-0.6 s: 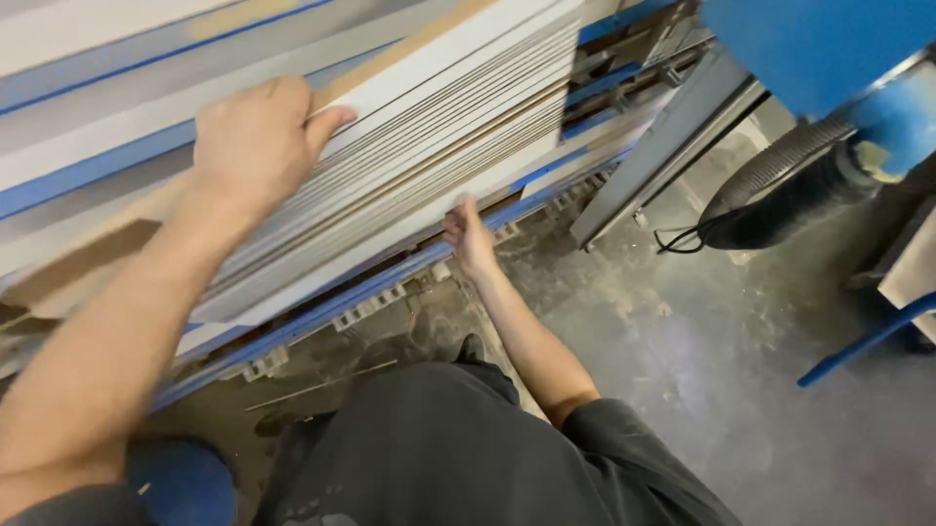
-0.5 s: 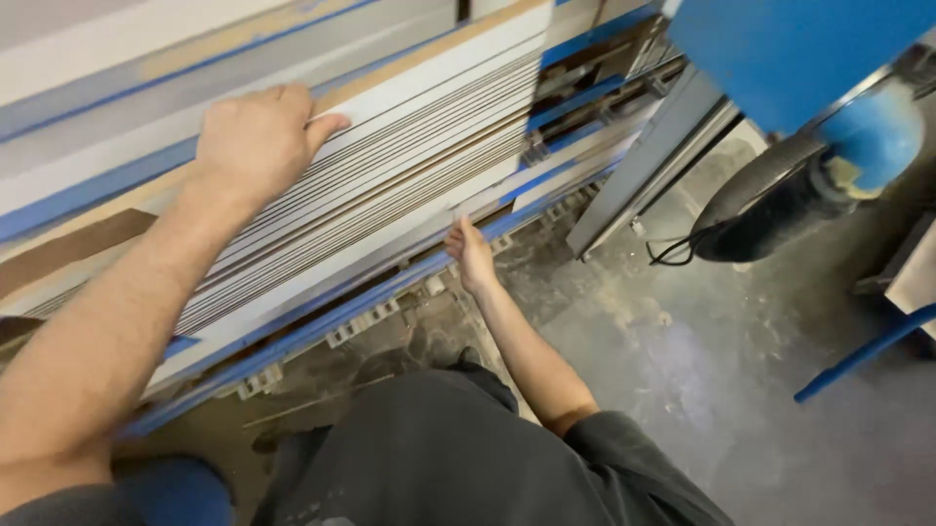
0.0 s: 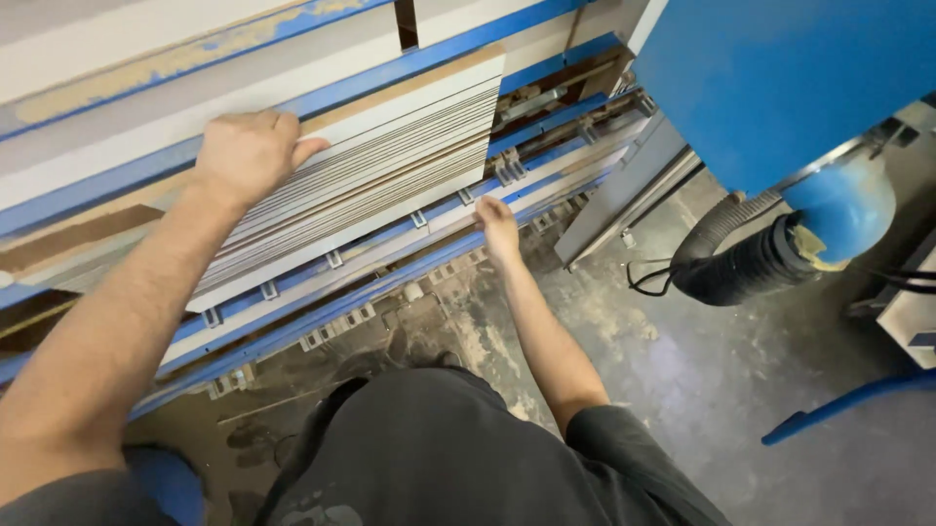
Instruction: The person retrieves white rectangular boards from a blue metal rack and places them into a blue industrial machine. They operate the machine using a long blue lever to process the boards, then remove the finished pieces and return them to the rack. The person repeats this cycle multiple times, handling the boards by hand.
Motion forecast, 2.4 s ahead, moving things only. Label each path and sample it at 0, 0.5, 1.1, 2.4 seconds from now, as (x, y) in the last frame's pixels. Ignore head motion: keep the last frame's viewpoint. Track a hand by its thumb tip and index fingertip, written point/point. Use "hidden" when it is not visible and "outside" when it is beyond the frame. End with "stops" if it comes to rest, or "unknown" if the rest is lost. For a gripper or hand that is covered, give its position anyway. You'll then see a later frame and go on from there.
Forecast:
stack of white rectangular boards: (314, 202) (328, 198) (328, 182) (306, 191)
left hand: (321, 145)/(281, 141) (346, 146)/(306, 146) (339, 130)/(326, 120) (171, 287)/(133, 280)
right hand: (476, 203)/(480, 200) (482, 175)/(494, 164) (536, 101)/(520, 117) (486, 134)/(510, 99)

